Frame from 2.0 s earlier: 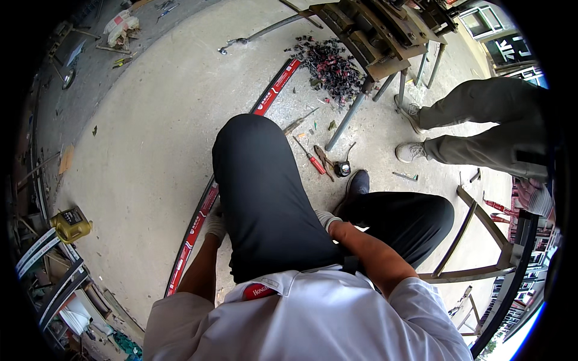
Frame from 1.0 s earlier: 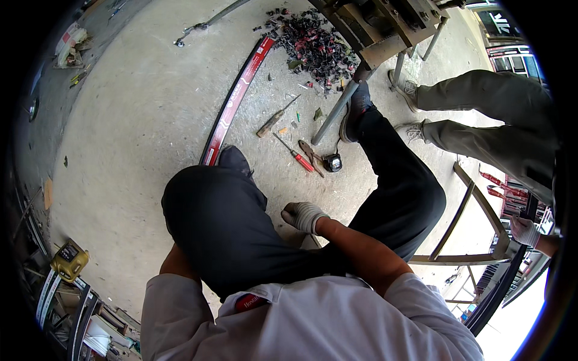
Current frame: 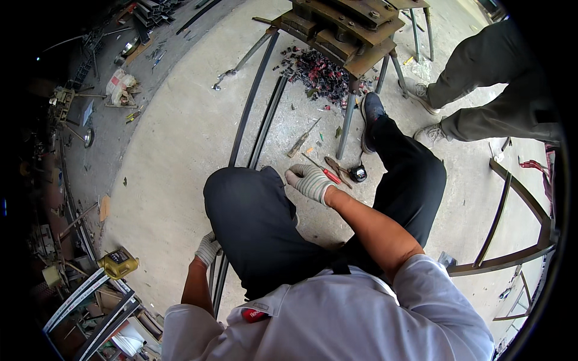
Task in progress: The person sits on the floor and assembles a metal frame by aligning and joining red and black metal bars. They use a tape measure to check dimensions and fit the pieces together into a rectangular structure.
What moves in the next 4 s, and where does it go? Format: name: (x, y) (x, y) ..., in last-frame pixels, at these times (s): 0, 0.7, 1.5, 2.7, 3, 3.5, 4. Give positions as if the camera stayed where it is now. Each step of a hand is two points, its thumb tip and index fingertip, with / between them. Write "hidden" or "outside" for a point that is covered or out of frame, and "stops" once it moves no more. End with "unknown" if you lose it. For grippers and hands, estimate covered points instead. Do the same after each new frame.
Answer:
long curved black metal bar with red printed film: (233, 161) (220, 172) (195, 239) (231, 154) (233, 153) (237, 145) (237, 143)
left hand: (223, 237)/(225, 233) (216, 250)/(218, 246) (202, 245)/(200, 242) (198, 238)/(193, 242) (197, 240)/(191, 244) (189, 247)/(185, 253) (189, 249)/(182, 254)
right hand: (287, 175)/(288, 176) (226, 98)/(242, 96) (289, 68)/(286, 74) (285, 76)/(282, 80) (286, 78)/(284, 81) (288, 71)/(282, 79) (289, 70)/(282, 77)

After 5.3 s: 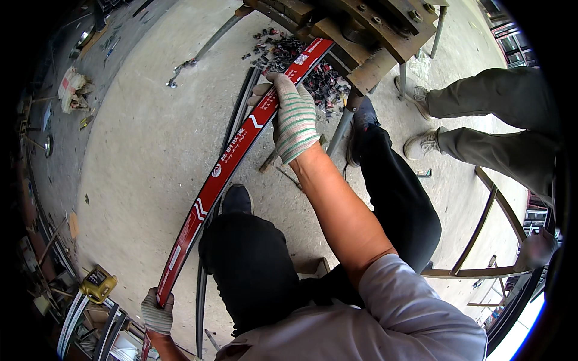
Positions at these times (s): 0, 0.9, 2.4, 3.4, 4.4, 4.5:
long curved black metal bar with red printed film: (199, 210) (188, 200) (190, 172) (191, 174) stops
left hand: (172, 294)/(162, 292) (156, 282)/(146, 277) (152, 259)/(141, 263) (156, 254)/(145, 260) (158, 250)/(147, 257) (158, 250)/(147, 256)
right hand: (282, 73)/(267, 78) (289, 57)/(278, 66) (279, 60)/(269, 66) (277, 60)/(265, 68) (248, 82)/(241, 94) (248, 82)/(241, 94)

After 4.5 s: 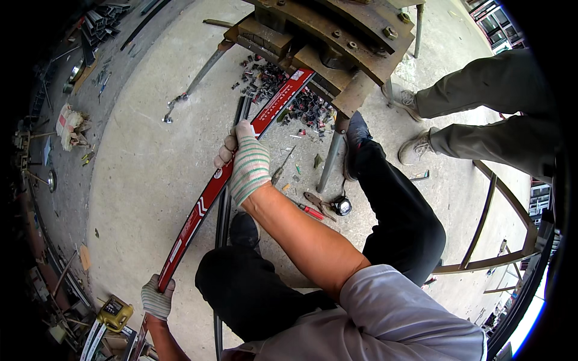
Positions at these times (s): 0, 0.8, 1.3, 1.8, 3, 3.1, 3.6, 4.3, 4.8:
long curved black metal bar with red printed film: (201, 208) (195, 212) (193, 217) (192, 217) (193, 217) (192, 217) (191, 221) (183, 236) (209, 266)
left hand: (174, 280)/(164, 287) (172, 276)/(164, 283) (172, 275)/(165, 284) (171, 275)/(163, 284) (171, 277)/(163, 284) (171, 276)/(164, 283) (172, 278)/(164, 285) (166, 299)/(158, 304) (186, 326)/(183, 326)
right hand: (238, 121)/(234, 134) (240, 118)/(235, 130) (241, 117)/(234, 129) (241, 116)/(235, 128) (241, 115)/(234, 127) (251, 105)/(243, 117) (276, 77)/(266, 87) (263, 90)/(256, 102) (325, 59)/(304, 87)

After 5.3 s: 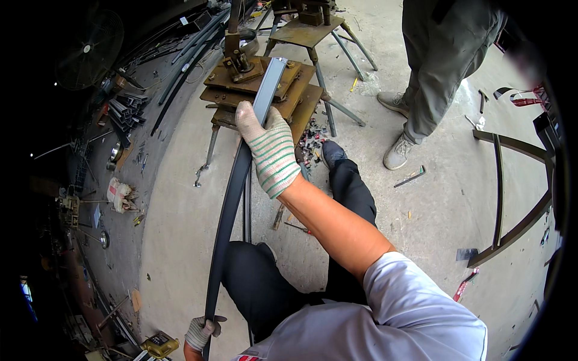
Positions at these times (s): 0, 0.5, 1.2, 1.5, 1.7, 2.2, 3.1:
long curved black metal bar with red printed film: (222, 236) (230, 234) (239, 233) (241, 232) (242, 231) (233, 235) (227, 257)
left hand: (211, 324)/(223, 321) (214, 325)/(229, 325) (225, 320)/(228, 324) (226, 320)/(229, 323) (226, 319)/(228, 323) (225, 320)/(222, 322) (218, 318)/(208, 315)
right hand: (239, 104)/(242, 113) (265, 90)/(261, 99) (279, 90)/(262, 104) (281, 90)/(263, 103) (282, 90)/(264, 104) (271, 94)/(253, 109) (256, 117)/(237, 128)

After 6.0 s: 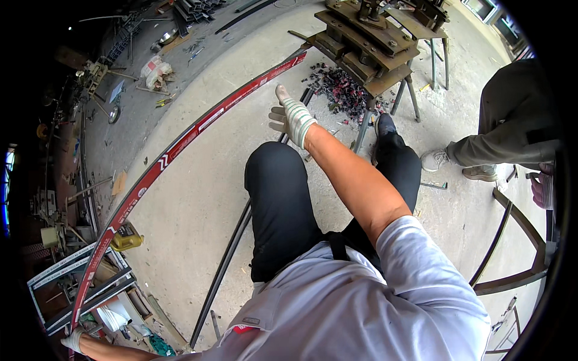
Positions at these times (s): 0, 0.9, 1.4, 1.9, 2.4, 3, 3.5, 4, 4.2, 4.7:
long curved black metal bar with red printed film: (149, 178) (235, 189) (236, 183) (241, 189) (260, 165) (263, 161) stops
right hand: (279, 85)/(280, 101) (329, 94)/(326, 86) (332, 67)/(326, 75) (320, 86)/(317, 92) (325, 85)/(325, 95) stops

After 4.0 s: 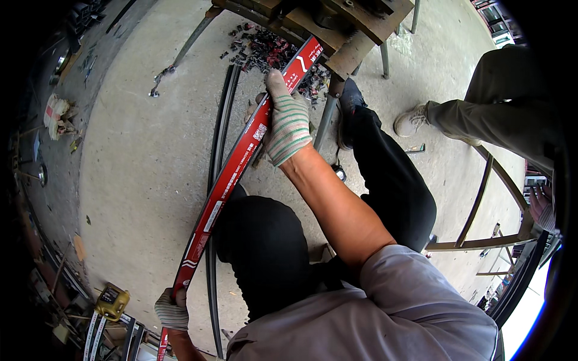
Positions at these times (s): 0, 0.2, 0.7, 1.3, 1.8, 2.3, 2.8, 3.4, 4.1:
left hand: (181, 287)/(179, 296) (182, 289)/(179, 299) (182, 290)/(179, 301) (179, 290)/(180, 297) (178, 288)/(177, 297) (178, 287)/(173, 296) (179, 290)/(173, 300) (174, 291)/(170, 302) (171, 285)/(166, 298)
right hand: (274, 72)/(270, 86) (272, 72)/(269, 87) (270, 72)/(270, 85) (271, 63)/(274, 73) (271, 66)/(271, 72) (272, 64)/(274, 68) (277, 58)/(281, 61) (281, 55)/(282, 57) (282, 54)/(284, 60)

